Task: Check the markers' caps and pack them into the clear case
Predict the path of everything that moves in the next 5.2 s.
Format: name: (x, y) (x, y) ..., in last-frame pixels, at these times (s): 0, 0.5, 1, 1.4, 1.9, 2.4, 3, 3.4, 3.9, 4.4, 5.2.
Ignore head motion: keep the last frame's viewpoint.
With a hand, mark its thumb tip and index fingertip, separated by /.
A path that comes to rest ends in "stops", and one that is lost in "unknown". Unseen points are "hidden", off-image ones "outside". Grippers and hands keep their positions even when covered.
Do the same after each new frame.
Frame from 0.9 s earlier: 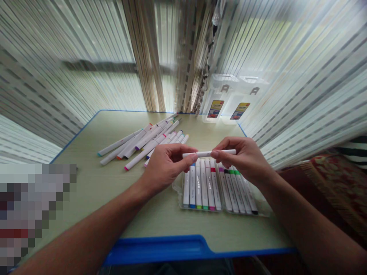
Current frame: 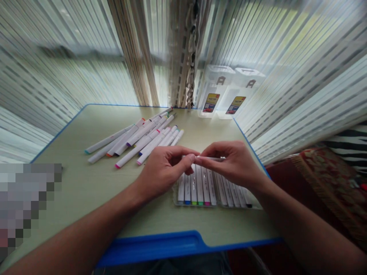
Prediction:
white marker with dark band: (204, 159) (202, 157) (202, 157) (200, 156) (198, 156) (194, 155) (191, 152) (192, 151) (192, 150) (192, 150) (195, 154)
left hand: (197, 158)/(202, 157) (201, 160)/(197, 158) (199, 157)/(199, 157) (201, 159)/(200, 156) (201, 159)/(199, 156) (197, 160)/(193, 157) (194, 152)/(189, 154) (194, 151)/(189, 154) (194, 151)/(188, 153) (193, 153)/(189, 153) (199, 158)/(194, 157)
right hand: (194, 163)/(199, 162) (198, 166)/(200, 160) (200, 160)/(199, 159) (199, 162)/(200, 159) (200, 161)/(197, 157) (202, 161)/(203, 157) (209, 151)/(204, 149) (218, 150)/(206, 147) (218, 154)/(205, 145) (220, 144)/(206, 143) (208, 158)/(207, 152)

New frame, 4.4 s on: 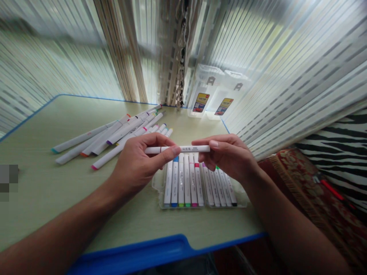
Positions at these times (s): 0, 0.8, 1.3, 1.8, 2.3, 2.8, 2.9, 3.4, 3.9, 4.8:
white marker with dark band: (179, 150) (183, 154) (193, 141) (194, 139) (196, 141) (193, 152) (193, 151) (195, 158) (189, 151) (184, 141)
left hand: (181, 153)/(176, 153) (187, 159)/(182, 157) (181, 148)/(183, 140) (173, 143)/(182, 135) (177, 144)/(181, 140) (184, 158)/(180, 151) (186, 158)/(181, 152) (186, 160)/(190, 155) (176, 147)/(180, 147) (167, 138)/(169, 137)
right hand: (208, 144)/(194, 143) (196, 159)/(195, 152) (204, 138)/(203, 141) (209, 133)/(207, 139) (203, 140)/(200, 141) (191, 159)/(190, 154) (191, 159)/(190, 155) (185, 165)/(187, 161) (190, 159)/(188, 153) (205, 142)/(198, 139)

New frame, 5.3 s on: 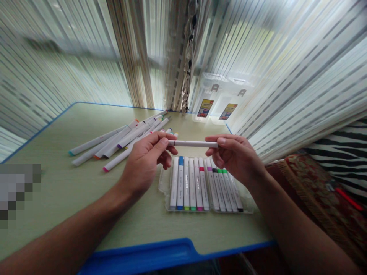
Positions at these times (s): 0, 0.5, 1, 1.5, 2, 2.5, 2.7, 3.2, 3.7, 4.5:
white marker with dark band: (194, 144) (198, 142) (202, 143) (196, 143) (194, 147) (199, 158) (201, 159) (199, 160) (192, 152) (192, 144)
left hand: (171, 140)/(177, 141) (176, 147)/(187, 140) (183, 150)/(190, 137) (180, 143)/(185, 142) (185, 149)/(183, 149) (193, 164)/(192, 161) (196, 164)/(196, 161) (197, 166)/(195, 163) (188, 152)/(185, 150) (169, 138)/(176, 141)
right hand: (217, 141)/(208, 140) (221, 135)/(214, 135) (223, 135)/(216, 136) (217, 138)/(214, 139) (209, 145)/(206, 144) (193, 166)/(197, 160) (193, 165)/(198, 162) (192, 165)/(197, 163) (198, 160)/(198, 155) (215, 141)/(205, 140)

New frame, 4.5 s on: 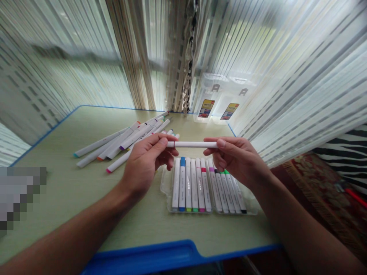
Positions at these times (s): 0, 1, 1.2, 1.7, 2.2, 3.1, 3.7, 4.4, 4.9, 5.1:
white marker with dark band: (193, 144) (197, 141) (196, 144) (200, 158) (201, 161) (190, 149) (192, 145) (201, 142) (201, 144) (199, 145)
left hand: (170, 139)/(177, 142) (180, 143)/(184, 139) (183, 145)/(183, 143) (191, 158)/(189, 160) (195, 165)/(194, 163) (181, 148)/(180, 145) (176, 144)/(179, 143) (183, 150)/(191, 140) (185, 149)/(190, 143) (183, 147)/(188, 145)
right hand: (216, 142)/(206, 140) (217, 135)/(211, 139) (212, 142)/(210, 143) (197, 163)/(197, 160) (192, 166)/(197, 165) (201, 156)/(195, 149) (214, 141)/(204, 139) (219, 133)/(212, 136) (219, 135)/(212, 138) (217, 136)/(211, 140)

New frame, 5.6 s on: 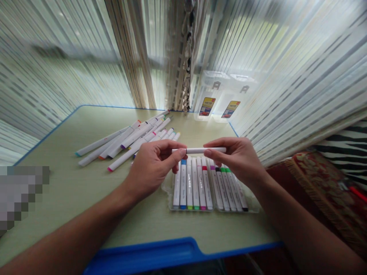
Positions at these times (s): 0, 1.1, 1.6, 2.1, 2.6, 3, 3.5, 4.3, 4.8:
white marker with dark band: (199, 150) (201, 160) (197, 157) (192, 150) (192, 146) (198, 145) (199, 145) (196, 148) (197, 156)
left hand: (189, 152)/(190, 153) (197, 163)/(196, 161) (191, 156)/(188, 158) (180, 146)/(183, 148) (174, 142)/(179, 144) (178, 139)/(181, 145) (177, 143)/(185, 143) (185, 148)/(186, 151) (193, 158)/(189, 157)
right hand: (203, 155)/(202, 149) (194, 164)/(196, 163) (196, 162)/(196, 159) (204, 151)/(198, 149) (212, 146)/(202, 143) (214, 138)/(206, 141) (214, 137)/(208, 141) (211, 141)/(205, 145) (200, 159)/(203, 157)

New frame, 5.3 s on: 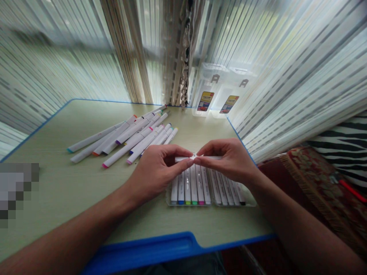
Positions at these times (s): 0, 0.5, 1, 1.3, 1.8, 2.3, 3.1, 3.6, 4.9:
white marker with dark band: (198, 158) (196, 153) (191, 145) (187, 143) (184, 146) (185, 152) (189, 155) (183, 153) (188, 154)
left hand: (196, 161)/(196, 158) (191, 151)/(190, 156) (179, 138)/(179, 145) (172, 131)/(173, 137) (170, 129)/(171, 129) (177, 131)/(175, 132) (175, 135)/(180, 142) (172, 130)/(174, 127) (187, 145)/(185, 131)
right hand: (193, 162)/(196, 160) (200, 150)/(198, 154) (206, 145)/(199, 145) (209, 148)/(197, 144) (208, 159)/(193, 151) (205, 183)/(185, 148) (212, 185)/(195, 159) (201, 188)/(183, 149) (193, 167)/(188, 167)

